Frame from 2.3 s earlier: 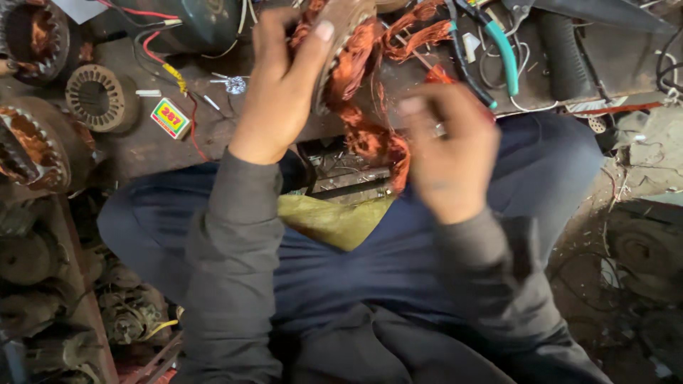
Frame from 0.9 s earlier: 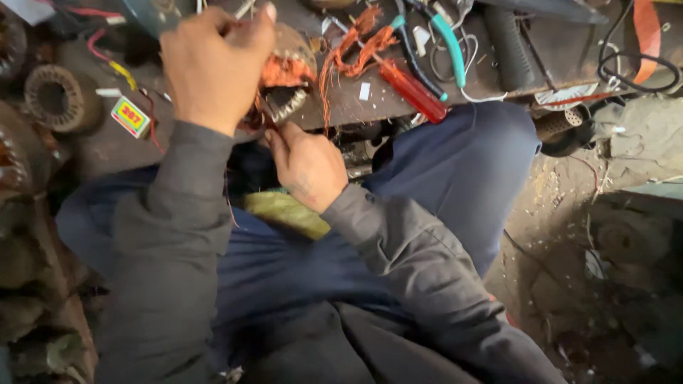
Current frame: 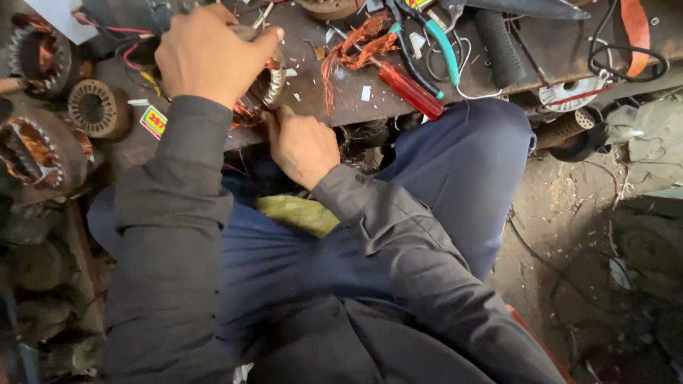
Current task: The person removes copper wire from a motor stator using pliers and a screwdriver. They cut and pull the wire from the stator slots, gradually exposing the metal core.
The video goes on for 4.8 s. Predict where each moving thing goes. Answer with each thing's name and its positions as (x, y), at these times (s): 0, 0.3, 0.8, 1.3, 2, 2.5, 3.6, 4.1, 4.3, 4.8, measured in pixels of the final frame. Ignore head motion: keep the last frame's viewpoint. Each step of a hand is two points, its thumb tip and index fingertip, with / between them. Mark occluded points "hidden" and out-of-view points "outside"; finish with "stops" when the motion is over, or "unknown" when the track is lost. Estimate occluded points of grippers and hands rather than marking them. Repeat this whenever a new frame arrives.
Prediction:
motor stator with copper windings: (251, 77) (245, 72) (242, 76) (215, 50) (210, 42) (226, 43) (209, 57) (232, 71) (223, 66) (173, 77)
copper wire coil: (256, 111) (290, 145) hidden hidden hidden hidden hidden hidden hidden hidden
loose copper wire bundle: (357, 48) (357, 48) (336, 51) (341, 37) hidden hidden outside stops
left hand: (279, 36)/(233, 29) (269, 22)/(224, 16) (258, 22)/(216, 22) (240, 38)/outside (239, 57)/outside (245, 46)/(198, 3) (180, 57)/(187, 30) (199, 61)/(201, 39) (176, 54)/(186, 35) (76, 67)/(115, 51)
right hand: (266, 116)/(282, 123) (296, 165)/(312, 171) (322, 87)/(344, 76) (345, 56)/(346, 33) unknown

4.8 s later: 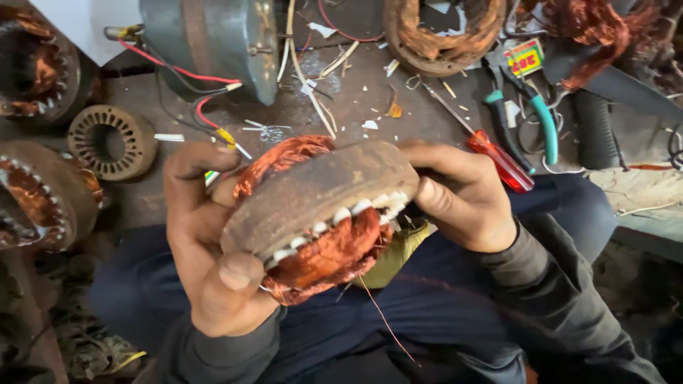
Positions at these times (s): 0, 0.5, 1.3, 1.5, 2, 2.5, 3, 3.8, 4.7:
motor stator with copper windings: (318, 213) (319, 198) (338, 179) (343, 177) (335, 185) (324, 194) (302, 196) (292, 185) (301, 201)
left hand: (245, 263)/(224, 162) (209, 163)/(252, 139) (229, 157)/(285, 128) (237, 183)/(283, 115) (269, 233)/(253, 100) (245, 243)/(232, 97) (243, 275)/(210, 111) (198, 177)/(233, 102) (267, 212)/(244, 134)
right hand: (418, 187)/(388, 157) (411, 209)/(394, 187) (425, 175)/(407, 165) (439, 167)/(413, 154) (428, 173)/(405, 168) (417, 179)/(391, 174) (390, 205)/(363, 178) (373, 199)/(356, 197) (377, 189)/(377, 176)

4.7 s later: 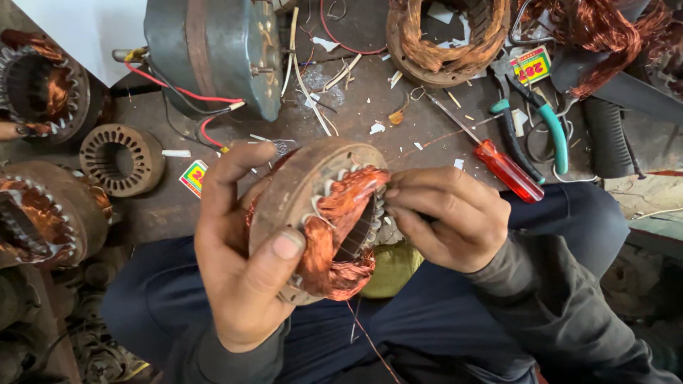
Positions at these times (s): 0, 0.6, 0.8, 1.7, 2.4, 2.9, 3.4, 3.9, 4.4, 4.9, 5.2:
motor stator with copper windings: (320, 219) (334, 218) (332, 211) (327, 197) (457, 155) (441, 186) (428, 199) (432, 181) (441, 167) (427, 173) (427, 172)
small piece of slot insulation paper: hidden hidden hidden hidden hidden hidden (369, 214) (324, 237) (326, 190) (371, 209) (377, 206)
left hand: (290, 233)/(266, 153) (333, 242)/(288, 154) (330, 237)/(284, 151) (340, 247)/(255, 151) (382, 192)/(359, 166) (382, 197)/(382, 177) (370, 206)/(367, 204) (324, 233)/(302, 240) (323, 214)/(301, 199) (381, 225)/(332, 209) (389, 210)/(363, 212)
right hand: (395, 204)/(396, 193) (397, 199)/(403, 189) (394, 194)/(400, 184) (416, 246)/(398, 205) (563, 129)/(477, 128) (542, 141)/(452, 136) (526, 150)/(434, 148) (535, 153)/(449, 133) (540, 130)/(455, 125) (515, 136)/(445, 118) (516, 135)/(443, 119)

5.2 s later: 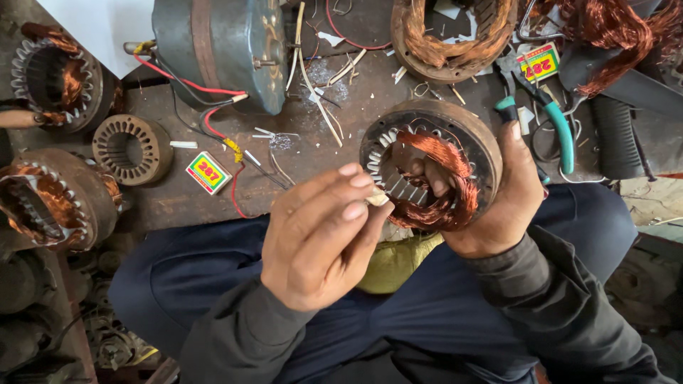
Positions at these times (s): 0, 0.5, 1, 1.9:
motor stator with copper windings: (430, 165) (434, 163) (439, 170) (429, 187)
small piece of slot insulation paper: (376, 196) (344, 122) (314, 54) (314, 54)
left hand: (388, 201)/(356, 199) (336, 155)/(330, 107) (366, 183)/(358, 142) (364, 221)/(347, 171)
right hand: (523, 128)/(448, 111) (529, 122)/(448, 115) (536, 119)/(457, 144) (493, 133)/(435, 149)

